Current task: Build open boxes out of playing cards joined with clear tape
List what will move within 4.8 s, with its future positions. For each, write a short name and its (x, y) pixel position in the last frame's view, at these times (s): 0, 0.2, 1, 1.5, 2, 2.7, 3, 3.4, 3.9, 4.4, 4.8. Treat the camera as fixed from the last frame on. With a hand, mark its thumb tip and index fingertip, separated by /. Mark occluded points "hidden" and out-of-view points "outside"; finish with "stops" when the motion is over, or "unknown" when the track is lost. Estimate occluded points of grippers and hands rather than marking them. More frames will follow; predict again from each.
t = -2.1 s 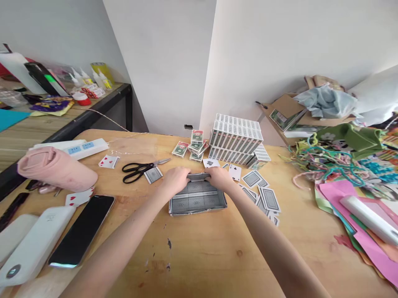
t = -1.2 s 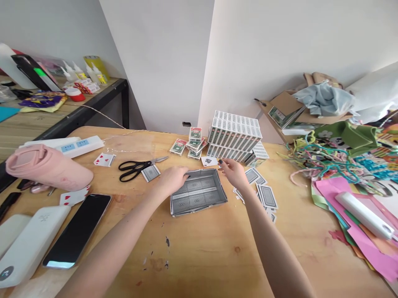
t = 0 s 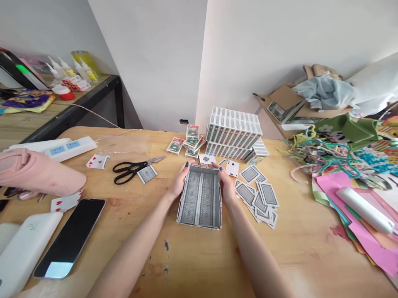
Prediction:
open box made of playing cards: (201, 197) (200, 199) (199, 197) (197, 202) (182, 201) (201, 187) (202, 188) (207, 189) (207, 177) (211, 176) (205, 175)
red hearts playing card: (245, 194) (245, 194) (245, 194) (245, 194) (245, 194) (243, 194) (243, 195) (238, 187) (242, 174) (246, 171) (241, 172)
left hand: (188, 165)/(196, 161) (189, 165)/(197, 160) (179, 171)/(186, 162) (185, 178)/(186, 170) unknown
right hand: (220, 171)/(213, 165) (220, 169)/(213, 163) (224, 172)/(213, 162) (223, 174)/(213, 163) (203, 185)/(198, 182) (240, 197)/(246, 188) (242, 192)/(246, 191) (235, 182)/(234, 185) (241, 168)/(235, 168) (246, 166)/(240, 164) (241, 165)/(233, 160)

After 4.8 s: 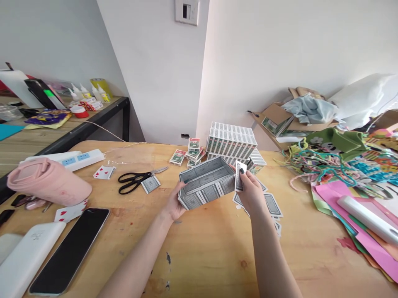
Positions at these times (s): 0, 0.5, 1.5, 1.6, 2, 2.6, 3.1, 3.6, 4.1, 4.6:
open box made of playing cards: (206, 183) (198, 183) (200, 182) (199, 182) (199, 182) (200, 182) (201, 182) (201, 183) (200, 185) (198, 190)
red hearts playing card: (240, 176) (230, 181) (212, 195) (211, 195) (210, 196) (234, 196) (231, 197) (231, 198) (240, 195) (226, 189)
left hand: (187, 181)/(193, 179) (177, 180)/(176, 170) (197, 200)/(195, 201) (197, 198)/(195, 201) (201, 200)/(195, 203) (199, 199)/(197, 203) (199, 200)/(201, 205) (186, 192)/(189, 184) (182, 185)/(177, 172) (176, 185)/(170, 171)
right hand: (240, 171)/(232, 167) (231, 174)/(225, 176) (217, 192)/(212, 194) (217, 192)/(213, 195) (215, 193)/(211, 196) (236, 183)/(234, 181) (232, 202)/(235, 195) (233, 201)/(238, 195) (244, 192)/(244, 194) (230, 184)/(235, 192)

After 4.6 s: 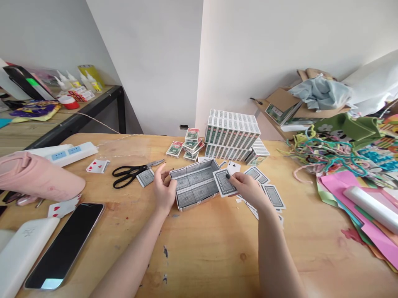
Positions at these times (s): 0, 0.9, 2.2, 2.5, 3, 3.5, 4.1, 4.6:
open box made of playing cards: (196, 184) (191, 173) stops
red hearts playing card: (225, 182) (229, 180) (206, 196) (207, 196) (206, 193) (205, 190) (207, 186) (207, 186)
left hand: (172, 179)/(166, 165) (173, 171)/(178, 171) (175, 174)/(172, 171) stops
right hand: (229, 178)/(235, 186) (231, 171)/(231, 170) (203, 212)/(202, 193) (203, 211)/(202, 195) (202, 199)/(203, 192) (199, 197)/(202, 190) (207, 183)/(205, 190) (200, 191)/(203, 189)

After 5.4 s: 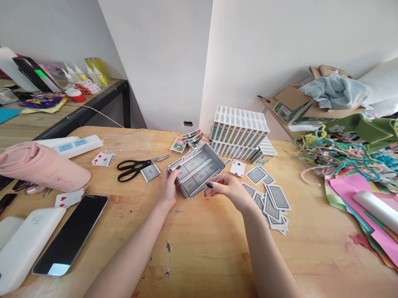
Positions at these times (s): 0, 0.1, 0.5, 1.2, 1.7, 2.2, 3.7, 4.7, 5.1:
red hearts playing card: (212, 182) (212, 182) (213, 182) (212, 182) (212, 182) (213, 187) (201, 189) stops
right hand: (207, 184)/(206, 187) (207, 184)/(206, 187) (210, 184)/(208, 186) (207, 185)/(206, 188) (208, 184)/(207, 184) (209, 195)/(206, 183) (196, 196)/(204, 190) (196, 199)/(198, 193) (195, 200)/(198, 190)

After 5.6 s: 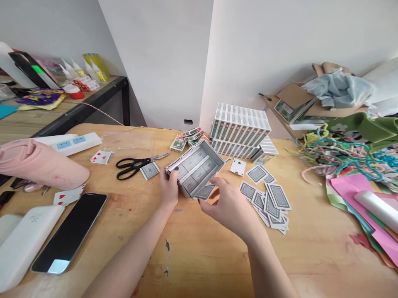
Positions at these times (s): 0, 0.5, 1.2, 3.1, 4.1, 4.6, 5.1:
open box made of playing cards: (195, 169) (189, 165) (191, 168) hidden (195, 153) (197, 154) (191, 151)
red hearts playing card: (205, 192) (205, 199) (203, 199) (192, 193) (189, 181) stops
right hand: (204, 201)/(208, 184) (204, 189)/(203, 190) (200, 191)/(199, 198) (189, 196)/(187, 191) (193, 179)/(197, 186) (194, 178)/(201, 187) (191, 186)/(192, 172)

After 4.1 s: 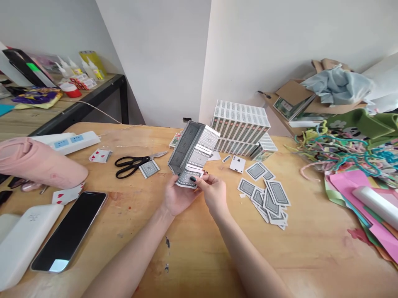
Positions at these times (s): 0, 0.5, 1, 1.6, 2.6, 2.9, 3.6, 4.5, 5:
open box made of playing cards: (194, 151) (196, 151) (190, 149) (192, 150) (191, 152) (188, 152) (198, 156) (203, 186) (203, 186)
red hearts playing card: (188, 178) (190, 177) (188, 176) (190, 176) (197, 180) (203, 182) (247, 162) (237, 166) (235, 174)
left hand: (182, 173)/(196, 169) (183, 173)/(197, 169) (182, 173)/(192, 173) (184, 174)/(194, 172) (190, 176)/(196, 175) (196, 177)/(195, 172) (184, 175)/(191, 186) (161, 166)/(158, 170) (157, 170)/(150, 161)
right hand: (192, 177)/(196, 184) (193, 175)/(201, 184) (190, 183)/(192, 169) (193, 182)/(194, 169) (193, 186)/(199, 170) (201, 187)/(205, 176) (253, 156)/(237, 155) (233, 163)/(232, 167) (238, 175)/(239, 179)

